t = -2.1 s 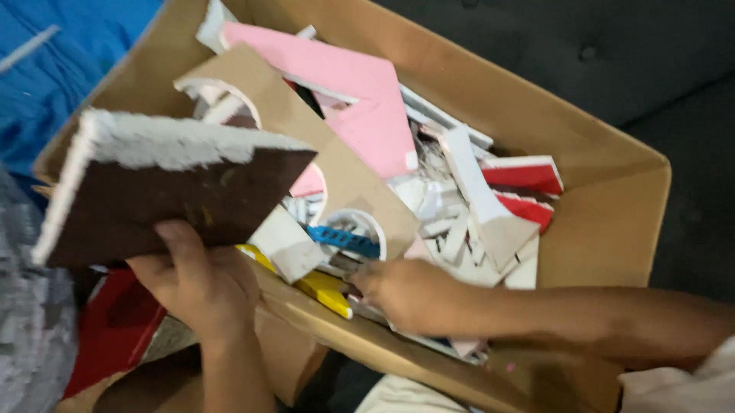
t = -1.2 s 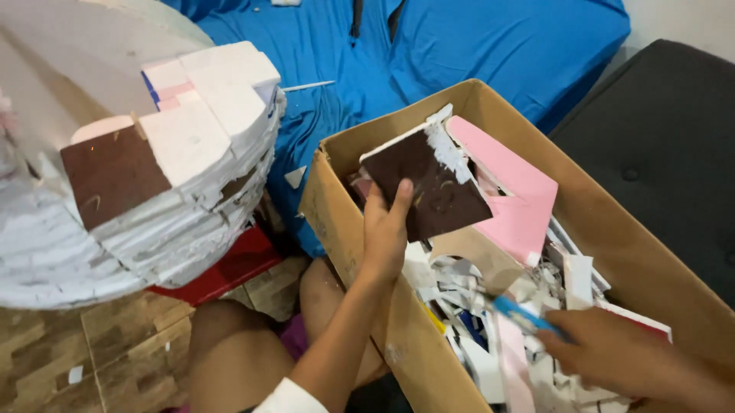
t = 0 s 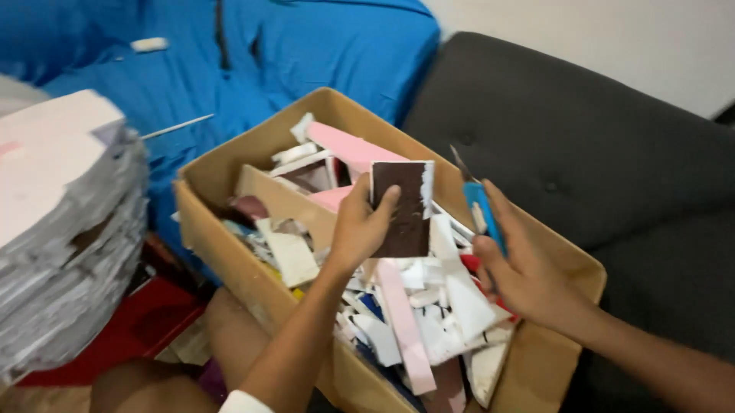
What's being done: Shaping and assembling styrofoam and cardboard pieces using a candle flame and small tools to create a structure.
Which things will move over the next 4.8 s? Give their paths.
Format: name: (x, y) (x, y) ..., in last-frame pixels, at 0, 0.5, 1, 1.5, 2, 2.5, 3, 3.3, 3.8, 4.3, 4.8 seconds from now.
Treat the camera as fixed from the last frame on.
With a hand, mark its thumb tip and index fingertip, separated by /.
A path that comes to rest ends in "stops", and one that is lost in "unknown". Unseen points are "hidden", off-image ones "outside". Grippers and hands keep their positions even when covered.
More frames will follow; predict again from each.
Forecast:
brown-faced styrofoam piece: (401, 209) (412, 209) (404, 216) (404, 220) (407, 221) (361, 198) (315, 181) (308, 182) (299, 161) (271, 128) (342, 177)
blue utility knife: (482, 218) (457, 212) (447, 215) (444, 213) (443, 215) (391, 189) (343, 170) (337, 176) (337, 202) (344, 260) (417, 160)
left hand: (393, 194)/(388, 184) (413, 199)/(407, 190) (411, 197)/(401, 198) (413, 201)/(404, 200) (416, 198)/(409, 199) (365, 165)/(356, 170) (312, 146)/(306, 154) (303, 146)/(299, 156) (280, 126)/(278, 136) (223, 100)/(223, 104) (313, 134)/(318, 134)
right hand: (482, 243)/(484, 189) (465, 240)/(466, 192) (457, 240)/(455, 190) (454, 241)/(455, 189) (442, 243)/(448, 193) (397, 220)/(404, 180) (349, 199)/(351, 183) (342, 209)/(344, 190) (345, 238)/(346, 209) (360, 287)/(359, 261) (401, 171)/(401, 166)

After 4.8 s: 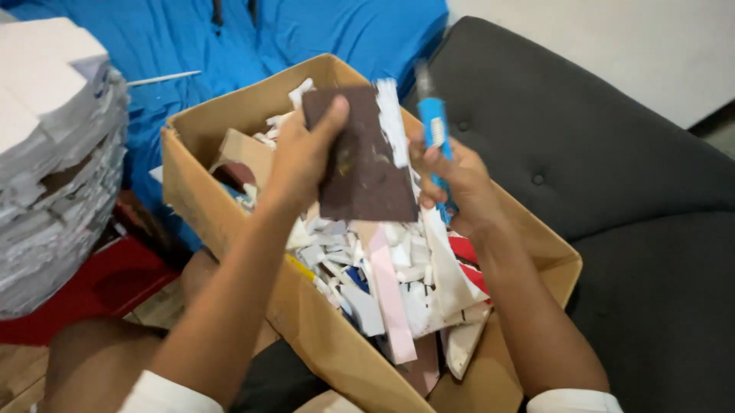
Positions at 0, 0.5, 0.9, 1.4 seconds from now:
brown-faced styrofoam piece: (361, 153) (374, 188) (367, 189) (353, 187)
blue utility knife: (435, 143) (420, 167) (420, 168) (423, 161)
left hand: (339, 104)/(339, 107) (370, 166)/(366, 172) (370, 174)/(365, 177) (367, 173)/(359, 177)
right hand: (424, 150)/(420, 147) (402, 193)/(418, 192) (398, 194)/(420, 197) (398, 183)/(426, 187)

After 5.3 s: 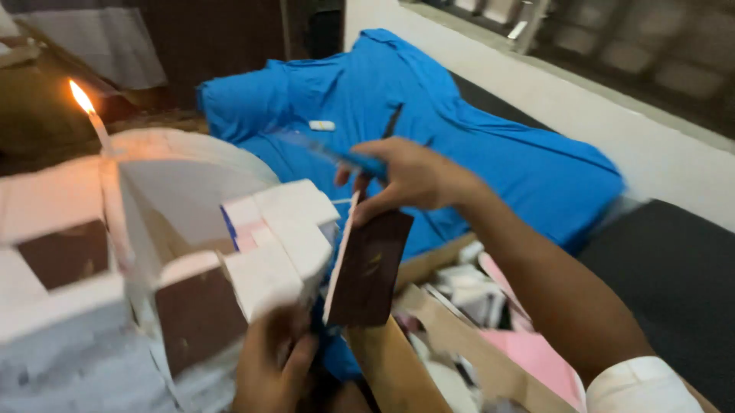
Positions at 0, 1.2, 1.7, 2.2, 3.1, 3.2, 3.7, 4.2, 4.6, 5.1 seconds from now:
brown-faced styrofoam piece: (367, 264) (549, 344) (548, 349) (544, 352) (533, 339) (528, 337) (533, 341) (528, 334) (534, 311) (522, 310)
blue utility knife: (354, 161) (620, 380) (609, 379) (601, 370) (590, 381) (585, 394) (580, 392) (569, 385) (580, 375) (573, 383)
left hand: (339, 329)/(309, 280) (559, 344)/(553, 327) (556, 345)/(551, 331) (549, 344)/(544, 330) (534, 329)/(528, 318) (534, 328)/(528, 317) (537, 333)/(532, 320) (536, 327)/(530, 314) (543, 347)/(530, 327) (534, 343)/(521, 319)
right hand: (355, 222)/(345, 185) outside/(631, 361) outside/(620, 361) outside/(610, 354) outside/(594, 364) outside/(592, 372) outside/(586, 373) outside/(576, 373) outside/(587, 359) outside/(579, 365)

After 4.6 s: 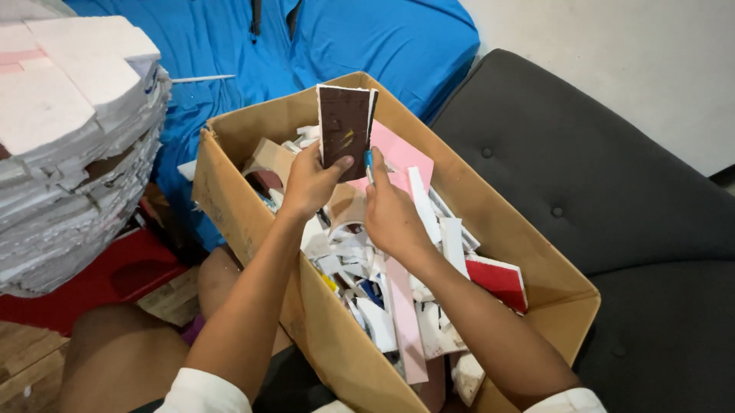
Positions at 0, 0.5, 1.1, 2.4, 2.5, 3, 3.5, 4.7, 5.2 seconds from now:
brown-faced styrofoam piece: (346, 132) (336, 132) (336, 122) (209, 69) (175, 39) (107, 24) (103, 41) stops
blue utility knife: (369, 164) (362, 170) (360, 179) (290, 76) (258, 33) outside (151, 14) stops
left hand: (354, 161)/(347, 149) (347, 158)/(339, 143) (343, 153)/(336, 136) (232, 96)/(227, 85) (173, 79)/(147, 59) (41, 25)/(14, 8) (57, 43)/(37, 35) (58, 43)/(49, 27) (60, 54)/(36, 35)
right hand: (374, 191)/(377, 153) (369, 196)/(371, 159) (370, 213)/(369, 172) (273, 80)/(285, 60) (239, 39)/(255, 23) (146, 6)/outside (135, 27)/(149, 24) (132, 28)/(138, 18) (132, 30)/(139, 25)

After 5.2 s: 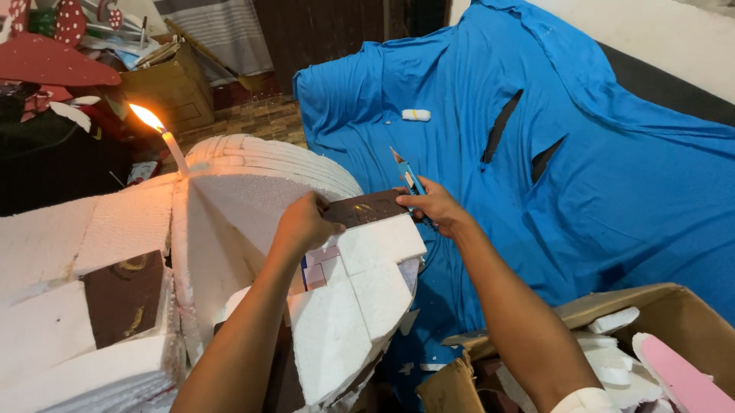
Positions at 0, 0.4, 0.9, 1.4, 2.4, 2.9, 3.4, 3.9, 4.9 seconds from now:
brown-faced styrofoam piece: (367, 209) (366, 209) (366, 210) (365, 210) (361, 212) (361, 197) (358, 207) (357, 217) (349, 206)
left hand: (339, 229)/(325, 207) (338, 228)/(325, 208) (336, 227)/(326, 211) (336, 232)/(324, 211) (333, 232)/(324, 215) (318, 215)/(317, 203) (320, 229)/(314, 211) (327, 227)/(322, 220) (353, 239)/(328, 195)
right hand: (395, 199)/(401, 190) (394, 198)/(399, 187) (394, 199)/(397, 187) (393, 200)/(397, 187) (396, 192)/(402, 180) (406, 195)/(411, 188) (401, 201)/(405, 188) (392, 207)/(399, 191) (380, 180)/(391, 167)

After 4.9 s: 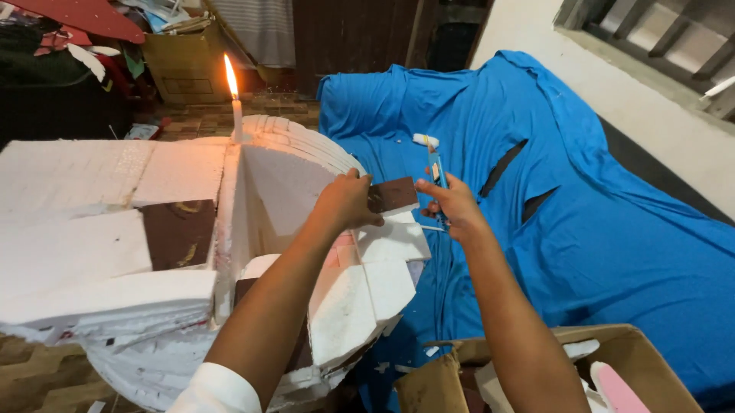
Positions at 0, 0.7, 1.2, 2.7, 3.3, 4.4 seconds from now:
brown-faced styrofoam piece: (385, 197) outside outside outside outside outside
blue utility knife: (438, 180) outside outside outside outside outside
left hand: (384, 226)/(367, 184) outside outside outside outside outside
right hand: (418, 180)/(426, 173) outside outside outside outside outside

